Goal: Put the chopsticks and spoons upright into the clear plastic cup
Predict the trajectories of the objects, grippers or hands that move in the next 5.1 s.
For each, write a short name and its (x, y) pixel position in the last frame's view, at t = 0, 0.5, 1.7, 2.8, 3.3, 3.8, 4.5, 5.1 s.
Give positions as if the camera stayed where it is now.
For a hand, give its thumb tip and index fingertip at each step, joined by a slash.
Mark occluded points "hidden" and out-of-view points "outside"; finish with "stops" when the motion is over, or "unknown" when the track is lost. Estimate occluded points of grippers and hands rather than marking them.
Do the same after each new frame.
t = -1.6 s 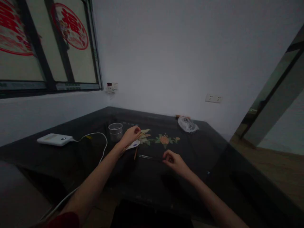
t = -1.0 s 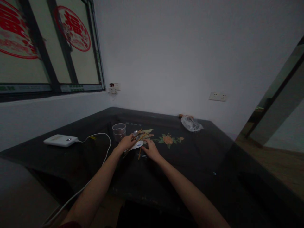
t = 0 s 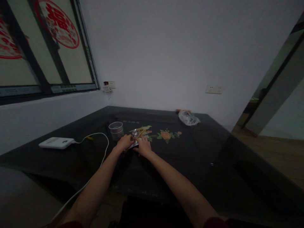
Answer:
bunch of chopsticks and spoons: (134, 141) (134, 141) (134, 144) (153, 146) (180, 147) (186, 150) stops
left hand: (134, 141)/(132, 139) (134, 141)/(133, 139) (133, 143)/(135, 141) (152, 144)/(153, 143) (180, 148)/(178, 145) (186, 149)/(185, 148) (185, 148)/(182, 143) (172, 138)/(174, 137)
right hand: (134, 149)/(135, 139) (136, 147)/(133, 139) (137, 147)/(134, 141) (156, 148)/(151, 142) (182, 152)/(177, 145) (189, 153)/(185, 149) (195, 147)/(191, 143) (199, 145)/(193, 142)

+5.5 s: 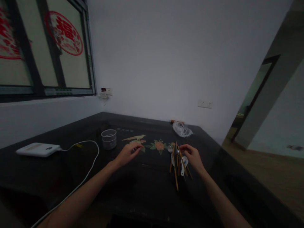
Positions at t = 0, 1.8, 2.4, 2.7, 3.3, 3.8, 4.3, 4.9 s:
clear plastic cup: (109, 139) (147, 146) (159, 151) stops
left hand: (140, 149)/(143, 148) (141, 147)/(142, 141) (154, 155)/(155, 148) stops
right hand: (185, 153)/(180, 150) (152, 155)/(150, 144) (165, 159)/(163, 151) stops

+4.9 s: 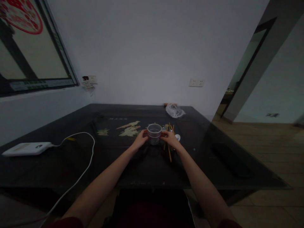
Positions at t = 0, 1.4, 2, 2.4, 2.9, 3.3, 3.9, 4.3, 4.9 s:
left hand: (149, 138)/(150, 131) (165, 154)/(170, 154) (164, 157)/(169, 152) (165, 159)/(171, 155) (165, 159)/(170, 155) (164, 158)/(170, 154) (167, 162)/(173, 160) stops
right hand: (161, 138)/(158, 134) (167, 136)/(167, 135) (166, 139)/(166, 137) (163, 140)/(163, 138) (163, 141)/(162, 139) (168, 134)/(168, 135) (166, 138)/(167, 135) (166, 137)/(167, 135) (167, 136)/(167, 134)

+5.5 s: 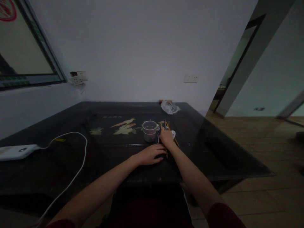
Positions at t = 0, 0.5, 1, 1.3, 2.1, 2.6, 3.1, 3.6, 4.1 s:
pair of wooden chopsticks: (164, 139) (166, 128) (167, 127) (168, 124) (155, 121) (157, 121) (155, 124) (155, 127) (154, 128)
left hand: (163, 160)/(168, 156) (162, 158)/(168, 153) (161, 153)/(167, 148) (159, 146)/(164, 142) (157, 141)/(156, 140) (155, 138)/(155, 138) (153, 138)/(155, 134) (153, 138)/(155, 137) (154, 140)/(155, 140)
right hand: (163, 133)/(163, 130) (166, 127)/(167, 123) (166, 123)/(165, 120) (168, 120)/(166, 117) (155, 126)/(154, 123) (156, 126)/(155, 123) (153, 130)/(154, 129) (152, 134)/(153, 135) (152, 136)/(152, 136)

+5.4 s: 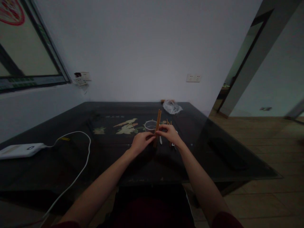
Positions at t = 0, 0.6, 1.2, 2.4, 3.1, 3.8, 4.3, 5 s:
pair of wooden chopsticks: (157, 129) (164, 124) (158, 126) (174, 104) (153, 117) stops
left hand: (154, 137)/(155, 137) (148, 129)/(145, 123) (155, 137)/(155, 136) (144, 127)/(142, 121) (154, 137)/(150, 127) stops
right hand: (155, 132)/(156, 132) (162, 125)/(162, 123) (156, 129)/(157, 128) (178, 99)/(178, 100) (152, 115)/(153, 116) (150, 115)/(152, 116) (153, 114)/(154, 114) (176, 126)/(175, 128)

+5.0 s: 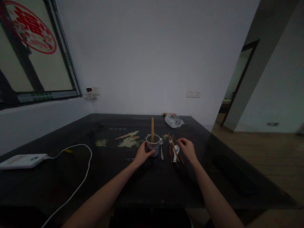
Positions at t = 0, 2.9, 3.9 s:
pair of wooden chopsticks: hidden (174, 142) (168, 137)
left hand: (154, 151)/(149, 142) (174, 148)/(174, 152) (171, 152)/(169, 153)
right hand: (178, 142)/(176, 143) (177, 147)/(178, 150) (170, 143)/(169, 147)

